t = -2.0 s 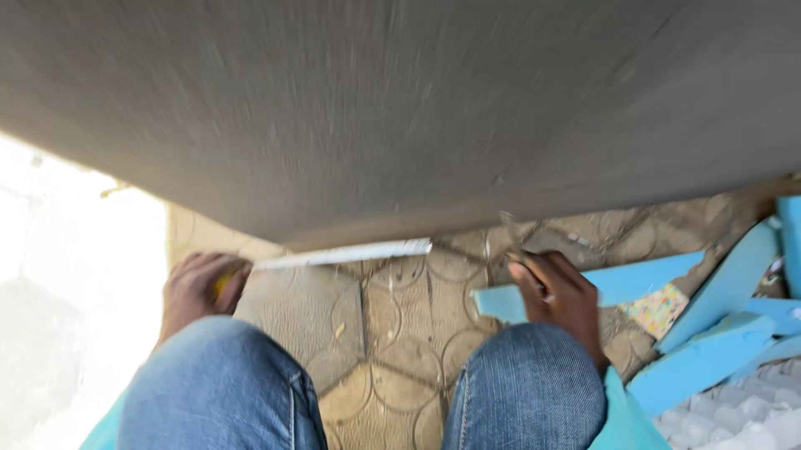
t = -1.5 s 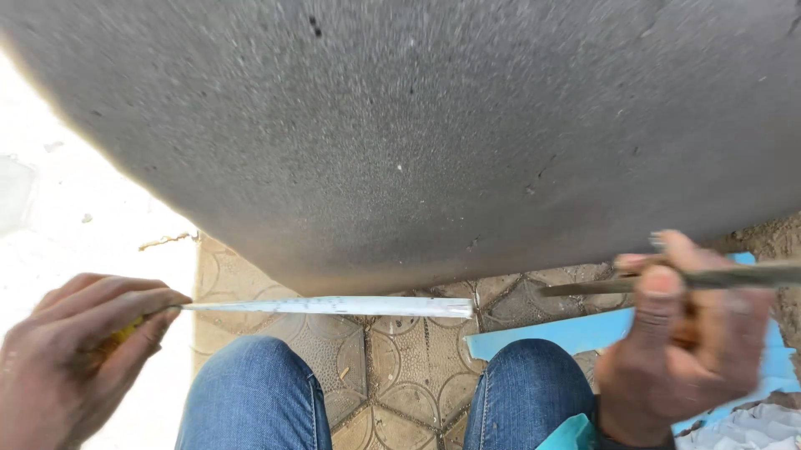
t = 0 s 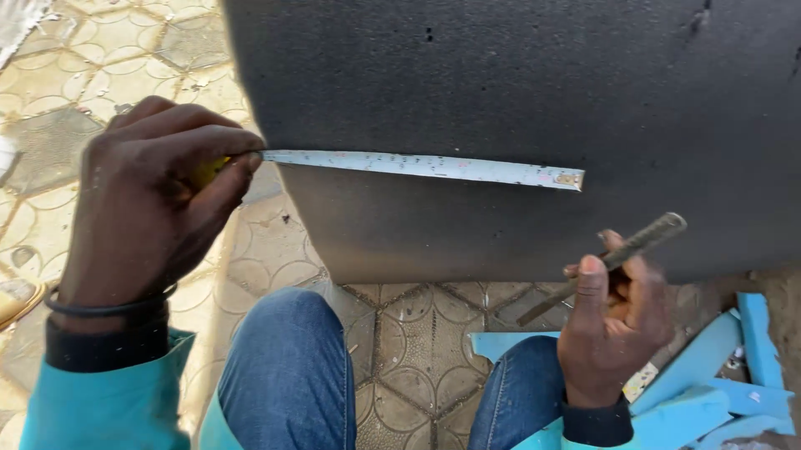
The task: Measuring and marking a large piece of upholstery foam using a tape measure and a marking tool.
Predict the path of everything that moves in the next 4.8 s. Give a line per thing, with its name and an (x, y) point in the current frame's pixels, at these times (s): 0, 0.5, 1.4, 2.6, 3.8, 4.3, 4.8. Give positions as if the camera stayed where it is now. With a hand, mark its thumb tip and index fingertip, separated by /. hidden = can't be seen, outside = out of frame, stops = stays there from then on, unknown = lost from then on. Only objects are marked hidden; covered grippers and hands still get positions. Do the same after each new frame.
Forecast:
yellow tape measure with extended tape: (382, 162) (353, 160) (350, 167) outside outside outside outside
thin metal hacksaw blade: (607, 264) (557, 240) (549, 246) (678, 144) (700, 159) (724, 152) (741, 153)
left hand: (253, 157)/(259, 153) (247, 154)/(248, 147) (226, 169)/(239, 163) outside outside outside outside/(228, 4)
right hand: (592, 260)/(608, 239) (553, 233)/(567, 206) (535, 261)/(541, 233) (648, 172)/(712, 72) (685, 124)/(727, 21) (704, 92)/outside (729, 66)/outside

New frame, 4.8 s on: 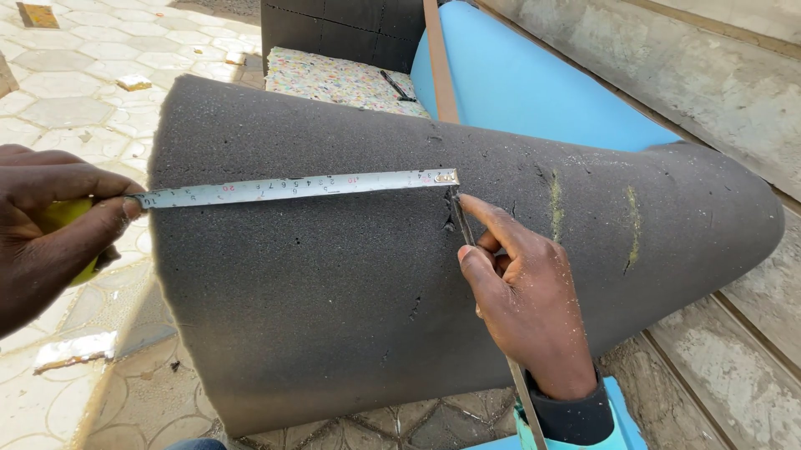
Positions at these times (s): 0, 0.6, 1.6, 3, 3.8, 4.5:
yellow tape measure with extended tape: (250, 191) (206, 152) (397, 287) (297, 280) (280, 302) (281, 306)
thin metal hacksaw blade: (488, 294) (489, 314) (452, 324) (415, 359) (417, 355) (396, 373)
left hand: (135, 201)/(142, 208) (110, 212)/(130, 213) (332, 360)/(341, 358) (303, 345)/(312, 345) (300, 348)/(303, 344) (294, 351)/(296, 346)
right hand: (466, 249)/(462, 196) (475, 302)/(476, 244) (443, 321)/(460, 291) (410, 363)/(422, 369) (411, 364)/(419, 372) (393, 385)/(400, 393)

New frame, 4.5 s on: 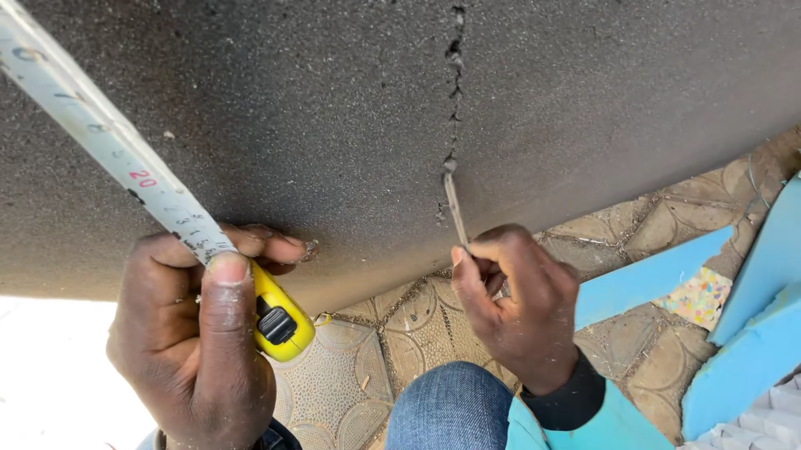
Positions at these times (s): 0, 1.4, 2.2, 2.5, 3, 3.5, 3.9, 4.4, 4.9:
yellow tape measure with extended tape: (156, 188) (264, 285) (271, 285) (268, 288) (264, 303) (372, 319) (368, 297) (362, 299) (359, 299)
thin metal hacksaw blade: (462, 234) (459, 280) (457, 282) (451, 291) (459, 316) (466, 329) (465, 326) (461, 316) (442, 292)
left hand: (225, 262)/(244, 248) (220, 243)/(230, 237) (291, 249)/(305, 248) (306, 257)/(321, 257) (294, 299)/(314, 303) (300, 354)/(302, 349) (304, 323)/(306, 322) stops
right hand: (461, 252)/(475, 262) (461, 293)/(470, 302) (460, 293)/(469, 307) (465, 318)/(468, 320) (469, 338)/(473, 334) (473, 350)/(479, 340) (477, 345)/(482, 340) (467, 335)/(472, 327) (449, 309)/(453, 306)

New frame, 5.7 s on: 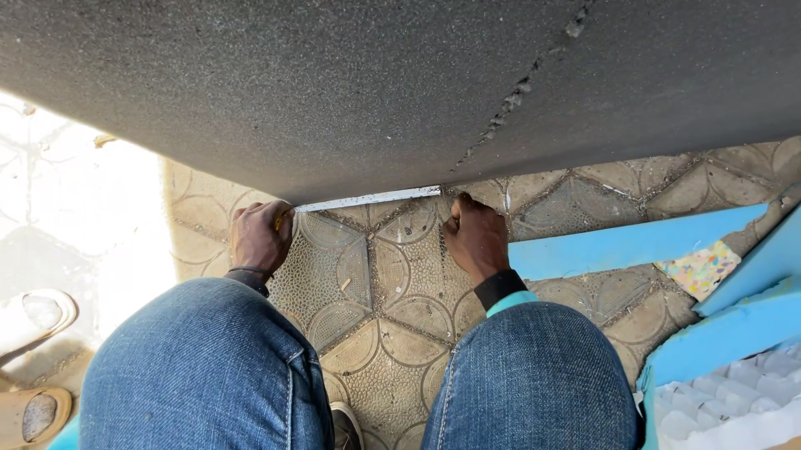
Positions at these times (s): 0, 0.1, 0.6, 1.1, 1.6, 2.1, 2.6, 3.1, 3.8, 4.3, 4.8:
yellow tape measure with extended tape: (359, 200) (359, 201) (361, 200) (358, 200) (358, 202) (365, 204) (367, 203) (368, 204) (351, 223) (300, 220) (217, 3)
thin metal hacksaw blade: (448, 204) (450, 205) (447, 204) (452, 198) (455, 223) (446, 214) (447, 215) (446, 207) (544, 229) outside hidden
left hand: (293, 212)/(290, 216) (294, 213)/(290, 217) (294, 212)/(290, 217) (292, 211)/(288, 217) (291, 213)/(288, 218) (298, 218)/(297, 218) (300, 221)/(300, 217) (299, 219)/(298, 220) (280, 227)/(287, 218) (139, 223)/(161, 199) outside
right hand: (452, 223)/(455, 220) (457, 227)/(460, 223) (452, 222)/(455, 219) (462, 223)/(464, 220) (459, 244)/(463, 234) (452, 233)/(455, 230) (450, 230)/(455, 227) (450, 217)/(453, 215) (537, 229)/(541, 221) outside unknown

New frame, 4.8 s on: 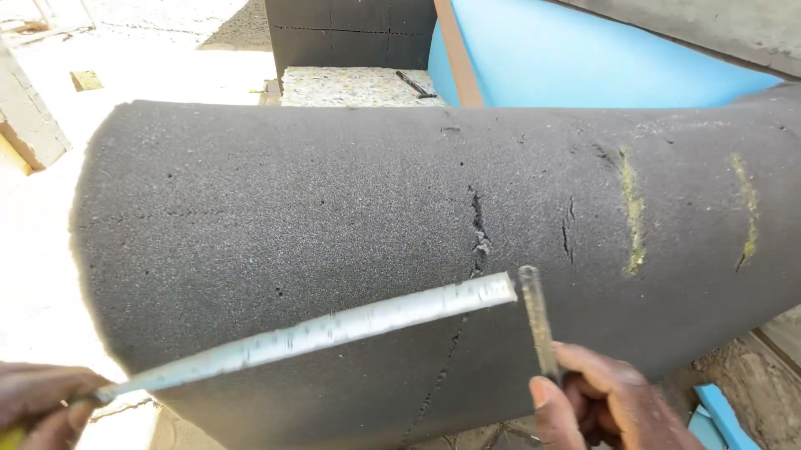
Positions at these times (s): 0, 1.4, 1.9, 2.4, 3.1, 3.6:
yellow tape measure with extended tape: (269, 346) (246, 287) (205, 248) (253, 228) (263, 243) (263, 241)
thin metal hacksaw blade: (546, 356) (613, 332) (628, 251) (662, 355) (575, 267) (504, 210)
left hand: (85, 394)/(86, 426) (77, 314)/(94, 295) (31, 251)/(52, 252) (57, 227)/(62, 251) (63, 231)/(68, 250) (67, 227)/(71, 247)
right hand: (537, 391)/(555, 343) (607, 316)/(627, 294) (604, 166)/(600, 165) (603, 272)/(589, 272) (515, 230)/(520, 227) (497, 205)/(499, 202)

